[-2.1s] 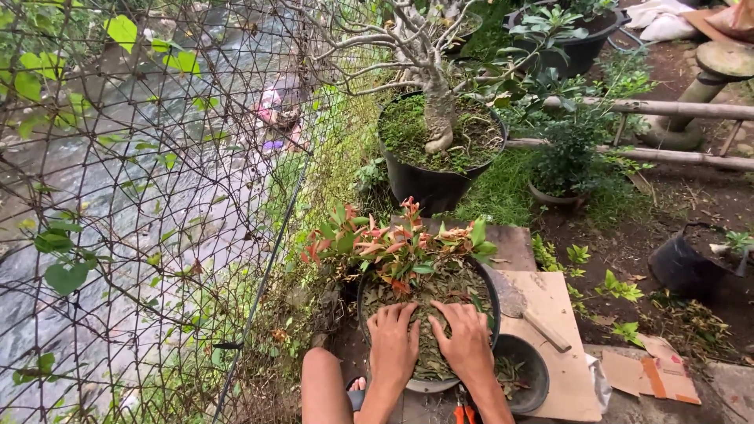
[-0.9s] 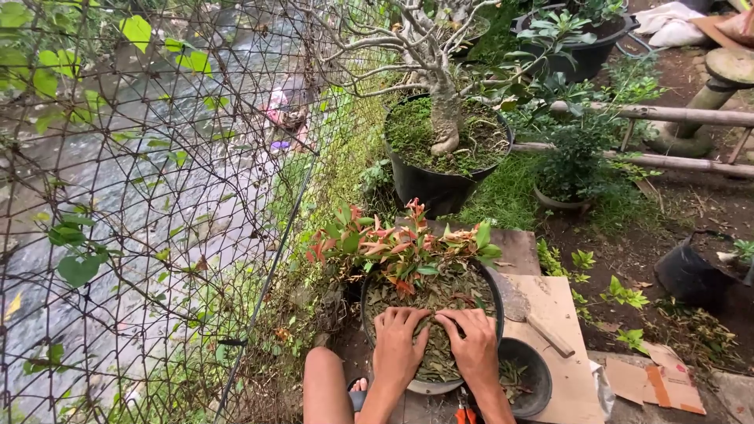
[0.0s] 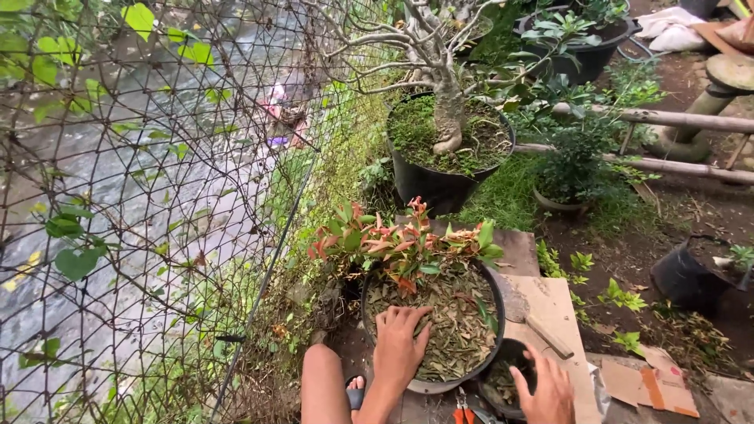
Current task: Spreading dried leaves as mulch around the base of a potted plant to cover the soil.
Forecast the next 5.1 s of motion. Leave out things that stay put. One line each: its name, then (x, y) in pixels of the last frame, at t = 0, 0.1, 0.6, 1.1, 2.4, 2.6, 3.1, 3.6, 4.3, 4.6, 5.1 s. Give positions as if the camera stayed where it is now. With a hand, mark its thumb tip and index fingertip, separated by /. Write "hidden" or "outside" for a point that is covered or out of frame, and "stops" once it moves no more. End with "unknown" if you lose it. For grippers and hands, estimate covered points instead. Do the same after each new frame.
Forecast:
left hand: (431, 325)/(428, 307) (429, 324)/(426, 305) (421, 322)/(420, 308) (433, 334)/(423, 306) (423, 323)/(417, 299) (427, 325)/(420, 306) (430, 325)/(424, 312) (428, 326)/(423, 314) (439, 333)/(434, 318) (441, 344)/(434, 307) (421, 322)/(415, 299)
right hand: (511, 370)/(527, 345) (491, 360)/(498, 331) (439, 332)/(432, 307) (442, 322)/(440, 299) (433, 326)/(432, 309) (436, 323)/(433, 310) (444, 322)/(439, 311) (445, 323)/(441, 314) (501, 345)/(504, 334) (509, 359)/(509, 342) (427, 330)/(424, 308)

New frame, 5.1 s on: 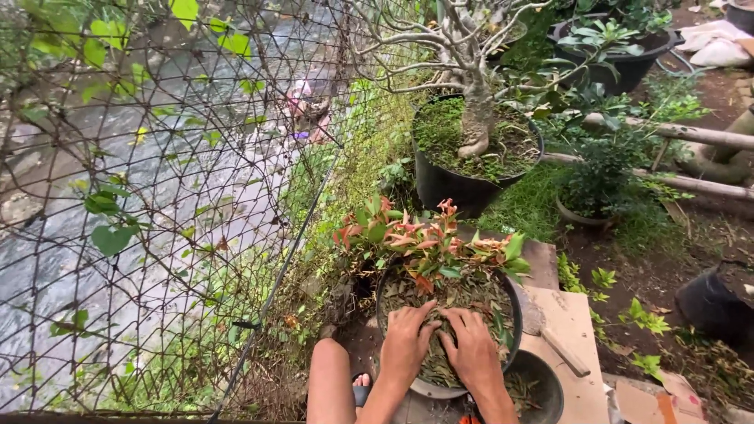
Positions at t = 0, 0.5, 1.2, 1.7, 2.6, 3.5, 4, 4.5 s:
left hand: (437, 324)/(433, 301) (443, 324)/(439, 309) (435, 326)/(432, 304) (434, 321)/(435, 306) (433, 333)/(444, 301) (434, 323)/(438, 306) (463, 344)/(443, 311) (450, 337)/(446, 315)
right hand: (443, 333)/(441, 311) (456, 323)/(454, 309) (444, 330)/(452, 309) (457, 322)/(460, 315) (453, 328)/(451, 313) (454, 330)/(452, 313) (464, 325)/(462, 303) (465, 324)/(461, 317)

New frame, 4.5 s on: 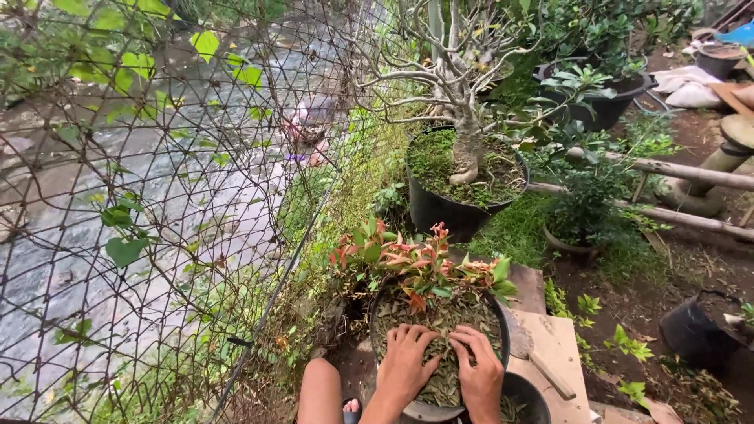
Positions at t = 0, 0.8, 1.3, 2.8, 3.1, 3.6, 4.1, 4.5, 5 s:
left hand: (439, 357)/(436, 335) (437, 346)/(431, 330) (440, 346)/(436, 337) (436, 342)/(430, 332) (441, 355)/(434, 337) (432, 385)/(418, 336) (431, 360)/(436, 330) (430, 351)/(435, 331) (434, 344)/(433, 331)
right hand: (453, 343)/(450, 337) (454, 343)/(455, 333) (499, 368)/(503, 356) (433, 357)/(432, 330) (438, 359)/(435, 334) (440, 346)/(437, 333) (446, 346)/(442, 333) (441, 346)/(443, 326) (449, 344)/(447, 333)

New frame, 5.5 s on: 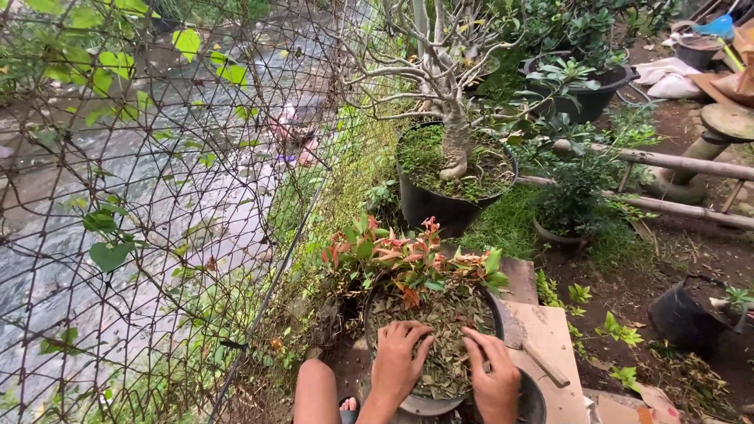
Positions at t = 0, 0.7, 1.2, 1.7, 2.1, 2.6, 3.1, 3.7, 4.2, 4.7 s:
left hand: (434, 339)/(431, 328) (425, 325)/(428, 313) (424, 326)/(426, 315) (421, 338)/(427, 322) (430, 333)/(427, 321) (424, 333)/(424, 318) (420, 335)/(425, 320) (428, 362)/(419, 327) (431, 335)/(435, 317) (432, 336)/(432, 320)
right hand: (466, 346)/(466, 331) (247, 164)/(276, 196) unknown

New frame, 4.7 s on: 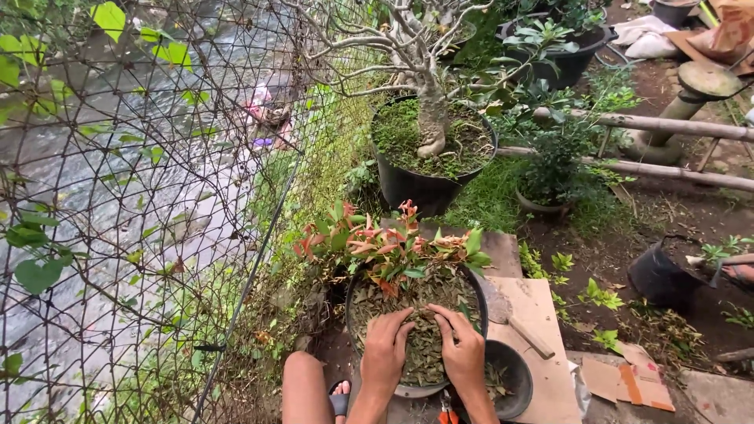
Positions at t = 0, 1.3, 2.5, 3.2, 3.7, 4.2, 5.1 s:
long green leaf: (464, 312) (464, 312) (464, 312) (464, 312) (468, 317) (472, 321) (473, 331)
right hand: (436, 319)/(430, 305) (428, 324)/(423, 312) (429, 325)/(431, 318) (502, 352)/(505, 338) (490, 339)/(463, 304) (472, 321)/(471, 308) (485, 330)/(486, 313)

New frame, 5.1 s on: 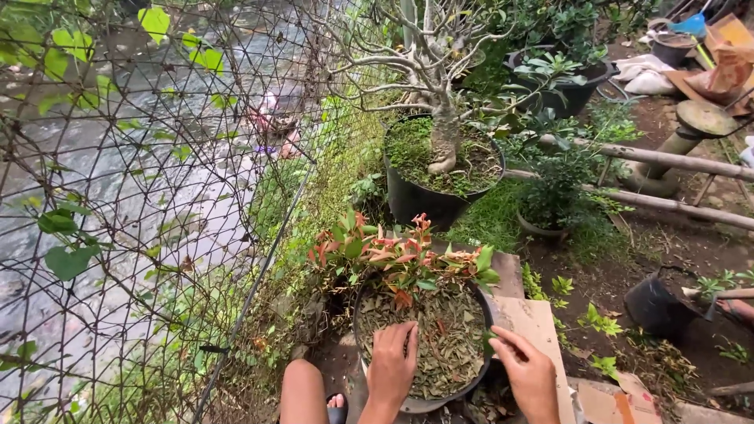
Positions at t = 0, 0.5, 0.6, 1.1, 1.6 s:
long green leaf: (489, 343) (515, 372) hidden hidden hidden
right hand: (491, 346)/(492, 329) (514, 381)/(515, 363) (505, 376)/(510, 352) (422, 341)/(423, 317) (439, 331)/(437, 313)

